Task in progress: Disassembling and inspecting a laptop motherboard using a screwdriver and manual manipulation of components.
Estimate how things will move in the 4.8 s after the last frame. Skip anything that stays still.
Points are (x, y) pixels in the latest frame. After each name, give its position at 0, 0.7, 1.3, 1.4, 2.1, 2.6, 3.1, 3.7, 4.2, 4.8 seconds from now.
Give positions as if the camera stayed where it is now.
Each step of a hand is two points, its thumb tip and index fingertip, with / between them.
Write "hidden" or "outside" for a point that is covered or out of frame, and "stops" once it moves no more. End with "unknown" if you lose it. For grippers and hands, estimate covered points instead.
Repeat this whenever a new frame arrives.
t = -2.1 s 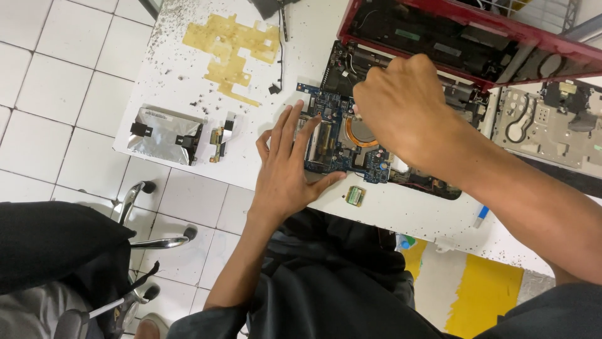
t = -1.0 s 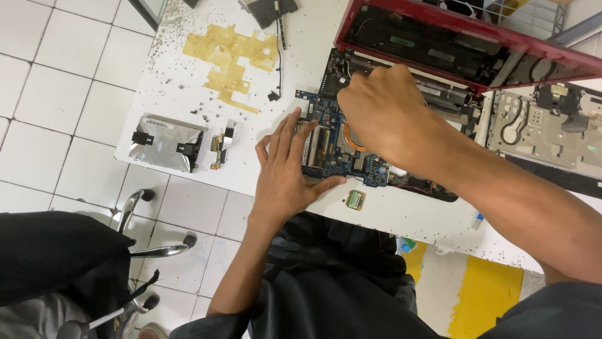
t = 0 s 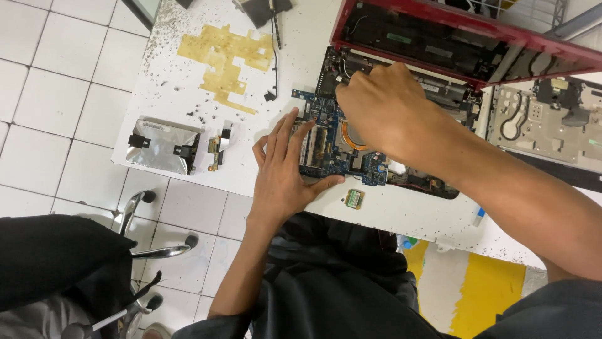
left hand: (346, 179)/(310, 123) (346, 181)/(313, 125) (347, 180)/(313, 124) (346, 181)/(311, 124) (345, 181)/(311, 125) (345, 179)/(313, 122) (347, 182)/(312, 122) (346, 182)/(312, 123) (346, 189)/(315, 108) (332, 196)/(336, 127)
right hand: (380, 99)/(366, 113) (373, 93)/(375, 116) (394, 107)/(382, 125) (379, 98)/(371, 116) (358, 107)/(352, 117) (393, 99)/(386, 124) (368, 104)/(365, 120) (362, 99)/(362, 114) (377, 99)/(366, 111) (387, 119)/(376, 124)

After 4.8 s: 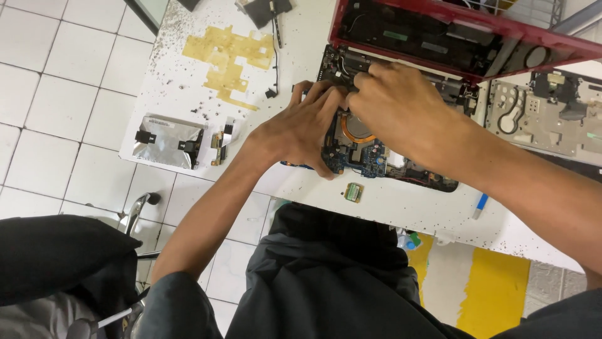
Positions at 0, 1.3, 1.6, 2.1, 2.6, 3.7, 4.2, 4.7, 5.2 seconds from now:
left hand: (332, 185)/(335, 118) (334, 184)/(335, 117) (332, 185)/(342, 111) (332, 184)/(343, 107) (334, 183)/(343, 109) (335, 183)/(346, 104) (337, 182)/(342, 103) (332, 183)/(334, 115) (334, 183)/(332, 116)
right hand: (385, 109)/(374, 114) (369, 106)/(388, 114) (374, 96)/(371, 108) (369, 95)/(369, 109) (371, 96)/(365, 107) (376, 103)/(367, 119) (372, 107)/(362, 111) (375, 98)/(375, 109) (369, 105)/(372, 119)

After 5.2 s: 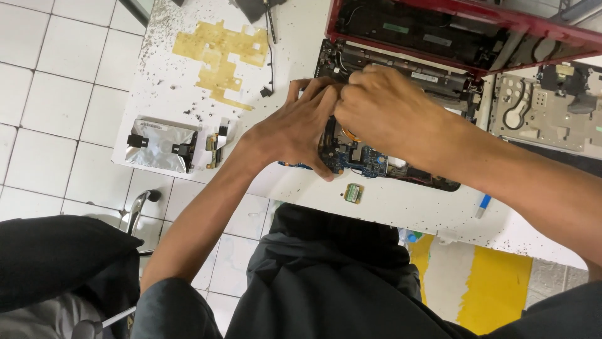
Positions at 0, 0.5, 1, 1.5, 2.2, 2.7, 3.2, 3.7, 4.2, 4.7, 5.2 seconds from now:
right hand: (367, 107)/(369, 122) (383, 98)/(381, 118) (362, 99)/(376, 109) (355, 106)/(374, 106) (362, 105)/(375, 108) (369, 93)/(366, 110) (369, 100)/(358, 105) (366, 107)/(373, 108) (381, 103)/(374, 106) (388, 100)/(370, 107) (376, 98)/(378, 113)

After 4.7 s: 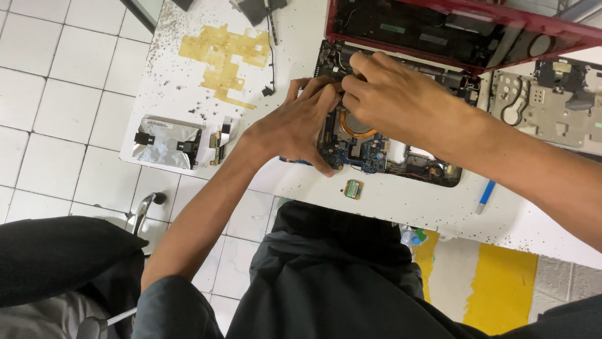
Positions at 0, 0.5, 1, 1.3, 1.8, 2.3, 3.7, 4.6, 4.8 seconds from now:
left hand: (333, 183)/(326, 119) (334, 180)/(328, 115) (334, 181)/(331, 113) (332, 181)/(328, 116) (330, 180)/(328, 115) (331, 180)/(330, 114) (335, 180)/(341, 103) (336, 179)/(345, 97) (335, 179)/(340, 107)
right hand: (385, 94)/(367, 101) (373, 92)/(375, 106) (385, 97)/(381, 112) (375, 99)/(371, 112) (375, 98)/(385, 104) (372, 84)/(371, 99) (367, 93)/(367, 106) (377, 98)/(372, 113) (372, 93)/(369, 107)

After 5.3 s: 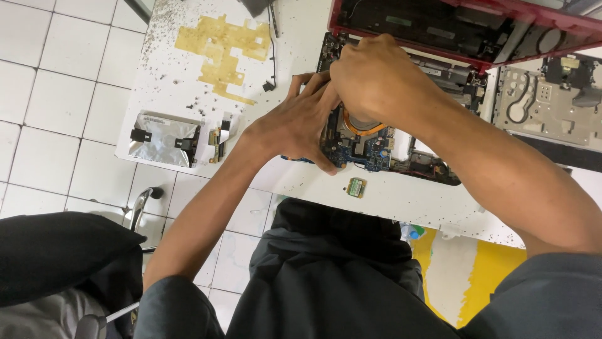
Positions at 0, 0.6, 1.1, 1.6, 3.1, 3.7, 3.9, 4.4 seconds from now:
small screwdriver with orange and black handle: hidden hidden hidden (385, 95) (369, 101) (353, 100) (356, 100) hidden
left hand: (335, 179)/(347, 96) (337, 181)/(346, 99) (335, 180)/(346, 99) (336, 177)/(358, 107) (337, 177)/(344, 116) (336, 180)/(339, 107) (339, 180)/(337, 111) (339, 181)/(345, 96)
right hand: (368, 92)/(370, 100) (371, 88)/(369, 104) (375, 91)/(371, 101) (392, 93)/(430, 104) (390, 96)/(373, 100) (361, 95)/(370, 93) (375, 99)/(392, 101) (371, 94)/(361, 107)

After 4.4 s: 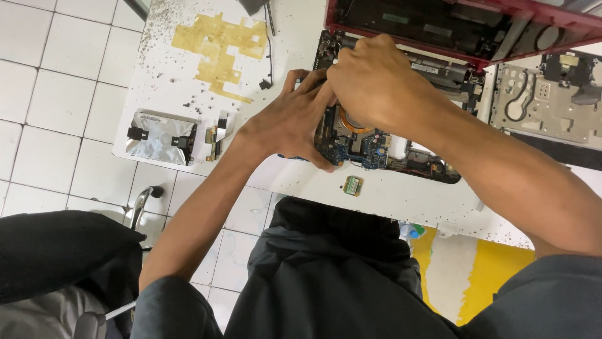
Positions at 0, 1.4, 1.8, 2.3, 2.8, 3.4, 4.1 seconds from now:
small screwdriver with orange and black handle: hidden hidden (356, 99) (363, 130) (364, 128) hidden hidden
left hand: (335, 178)/(341, 92) (334, 178)/(342, 92) (332, 176)/(349, 106) (333, 173)/(345, 116) (344, 170)/(348, 110) (344, 170)/(348, 107) (341, 173)/(349, 98)
right hand: (366, 91)/(357, 104) (355, 91)/(353, 94) (361, 95)/(378, 89) (364, 135)/(365, 125) (365, 132)/(378, 130) (381, 126)/(382, 150) (386, 128)/(377, 145)

